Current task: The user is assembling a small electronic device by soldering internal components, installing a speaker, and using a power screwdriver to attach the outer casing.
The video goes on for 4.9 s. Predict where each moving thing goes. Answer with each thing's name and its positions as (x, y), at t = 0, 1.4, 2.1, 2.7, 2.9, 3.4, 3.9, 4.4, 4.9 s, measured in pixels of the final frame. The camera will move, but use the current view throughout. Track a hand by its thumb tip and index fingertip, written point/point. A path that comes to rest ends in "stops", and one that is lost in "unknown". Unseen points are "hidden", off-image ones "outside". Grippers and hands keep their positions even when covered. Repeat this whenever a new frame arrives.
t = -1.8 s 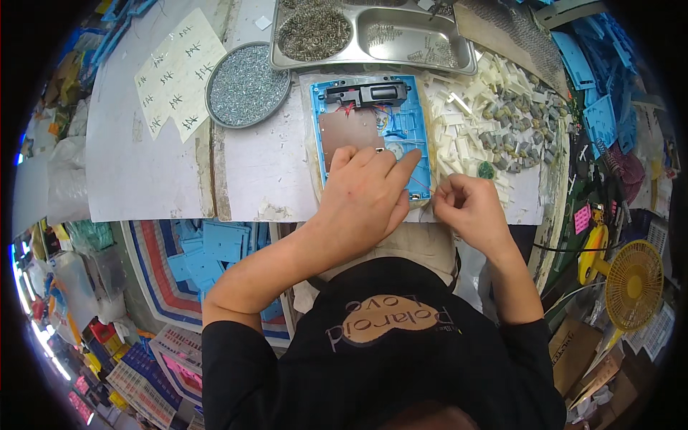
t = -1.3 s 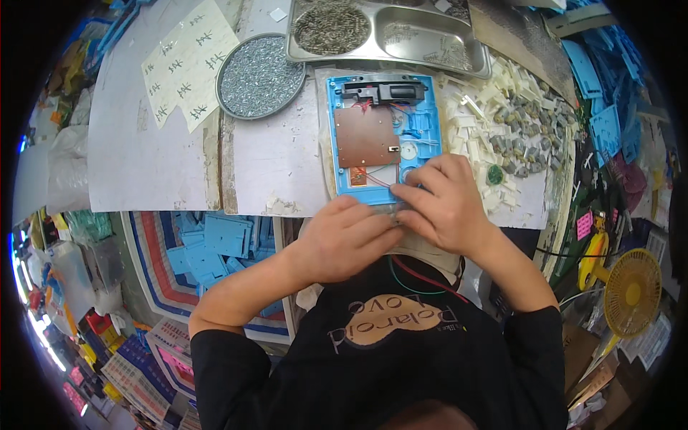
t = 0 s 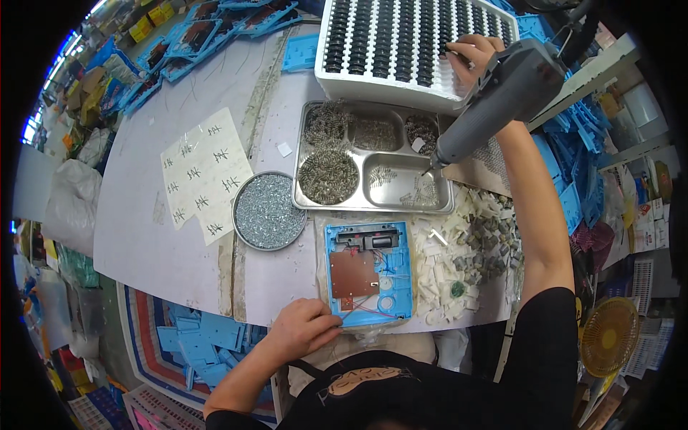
small round black speaker: (445, 49) (387, 301) stops
white plastic bracket: hidden (436, 235) (472, 258) (425, 314) (417, 321) (443, 304) (398, 282) stops
left hand: (337, 332)/(337, 324) (330, 331)/(333, 321) (398, 169)/(399, 164) (383, 314)/(396, 307) (389, 318)/(399, 316) (394, 275)/(393, 269) (367, 273)/(365, 271) (370, 274)/(369, 270) (353, 270)/(351, 267)
right hand: (455, 54)/(455, 48) (437, 249)/(441, 237) (473, 268)/(476, 253) (425, 324)/(430, 308) (422, 328)/(424, 315) (445, 310)/(446, 295) (415, 293)/(410, 277) (406, 288)/(404, 273) (440, 270)/(445, 247)

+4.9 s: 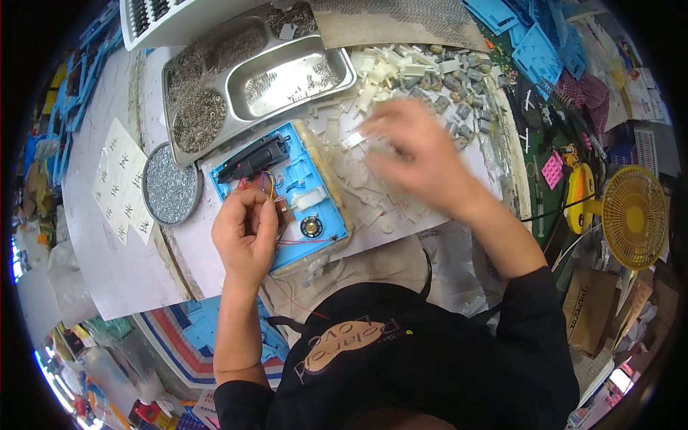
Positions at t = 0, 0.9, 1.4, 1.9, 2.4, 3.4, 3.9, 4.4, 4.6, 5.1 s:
small silver motor: hidden (444, 206) (474, 185) (420, 172) (420, 173) (347, 240) (346, 246) (378, 166) (347, 150) (307, 166)
left hand: (267, 203)/(263, 201) (438, 214)/(413, 197) (426, 33)/(416, 26) (476, 35)/(469, 25) (347, 250)/(348, 241) (337, 249)/(328, 244) (335, 253)/(326, 249) (288, 207)/(268, 189) (303, 204)/(297, 192) (272, 209)/(262, 194)
right hand: (373, 163)/(366, 132) (449, 219)/(449, 202) (476, 205)/(470, 162) (432, 185)/(419, 161) (431, 187)/(416, 159) (365, 250)/(347, 234) (366, 254)/(343, 245) (387, 178)/(375, 156) (354, 166)/(346, 141) (319, 171)/(308, 152)

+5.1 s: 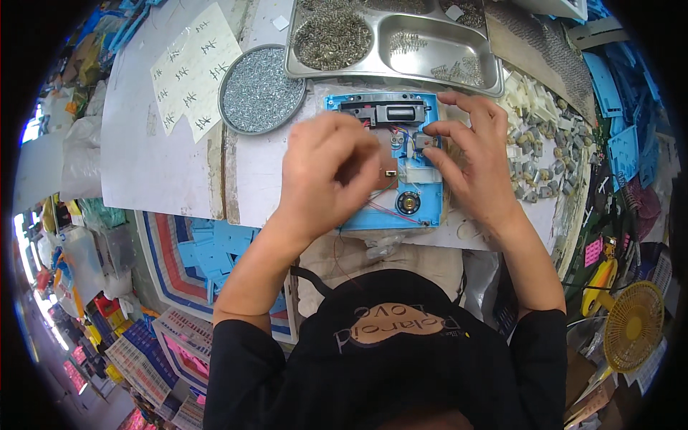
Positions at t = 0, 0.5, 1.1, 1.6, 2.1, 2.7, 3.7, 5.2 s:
black-handled soldering iron: hidden hidden hidden hidden (628, 224) (577, 213) (485, 213) (492, 204)
left hand: (377, 166)/(380, 147) (378, 134)/(381, 127) (404, 161)/(422, 139) (407, 144)/(408, 137) (402, 144)/(405, 137) (409, 147)/(411, 140) (408, 149)/(412, 145) (408, 141)/(413, 134)
right hand: (433, 153)/(434, 131) (411, 149)/(412, 132) (417, 143)/(429, 137) (583, 197)/(590, 193) (636, 249)/(634, 235) (594, 244)/(586, 208) (467, 217)/(484, 199) (475, 208)/(491, 190)

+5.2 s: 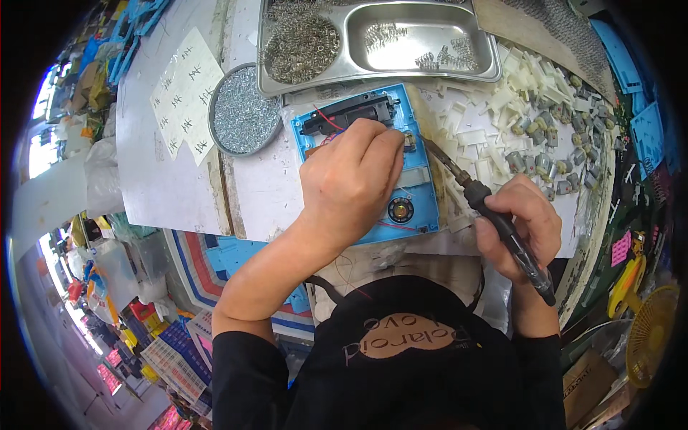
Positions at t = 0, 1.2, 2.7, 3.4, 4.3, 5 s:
black-handled soldering iron: (492, 213) (487, 202) (511, 195) (438, 133) (399, 115) (486, 156)
left hand: (396, 146)/(398, 138) (389, 152)/(396, 137) (321, 161)/(321, 149) (371, 143)/(370, 134) (362, 149)/(360, 141) (356, 147)/(352, 146)
right hand: (474, 218)/(490, 197) (476, 206)/(477, 192) (500, 201)/(509, 183) (418, 164)/(415, 113) (384, 138)/(369, 93) (460, 176)/(477, 145)

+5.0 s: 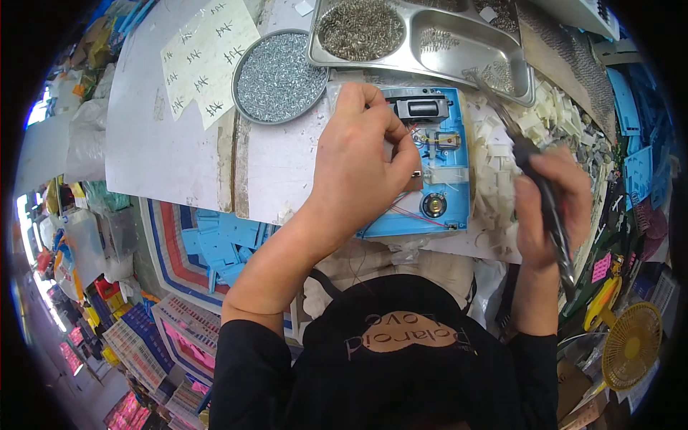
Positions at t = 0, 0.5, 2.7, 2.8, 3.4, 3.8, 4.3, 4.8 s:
black-handled soldering iron: (532, 167) (496, 204) (486, 187) (486, 187) (495, 192) (510, 196) (531, 204) (545, 213)
left hand: (399, 137)/(395, 134) (398, 134)/(393, 136) (394, 133)/(390, 131) (394, 133)/(390, 131) (394, 132)/(389, 132) (395, 132)/(390, 131) (409, 159)/(404, 139) (438, 166)/(440, 157)
right hand: (504, 180)/(529, 157) (472, 206)/(492, 191) (470, 187)/(479, 166) (470, 187)/(479, 166) (478, 191)/(490, 171) (492, 196)/(509, 178) (516, 206)/(536, 188) (528, 215)/(549, 196)

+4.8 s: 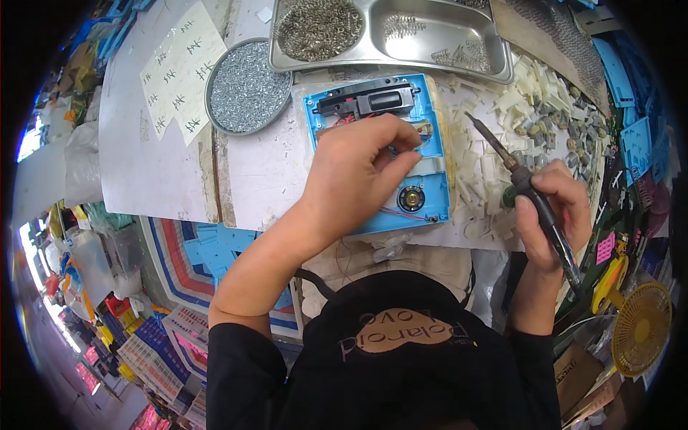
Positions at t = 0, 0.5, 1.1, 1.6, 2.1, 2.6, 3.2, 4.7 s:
black-handled soldering iron: (533, 198) (514, 227) (498, 221) (516, 225) (499, 222) (514, 226) (512, 229) (518, 226)
left hand: (412, 158)/(414, 149) (402, 182)/(400, 176) (396, 184)/(402, 177) (397, 183)/(399, 177) (395, 184)/(400, 177) (395, 184)/(400, 180) (399, 189)/(407, 183) (389, 192)/(406, 184)
right hand: (515, 201)/(536, 179) (501, 239)/(512, 211) (480, 229)/(486, 206) (499, 233)/(509, 207) (480, 230)/(489, 206) (499, 236)/(509, 209) (498, 239)/(508, 213) (503, 235)/(514, 207)

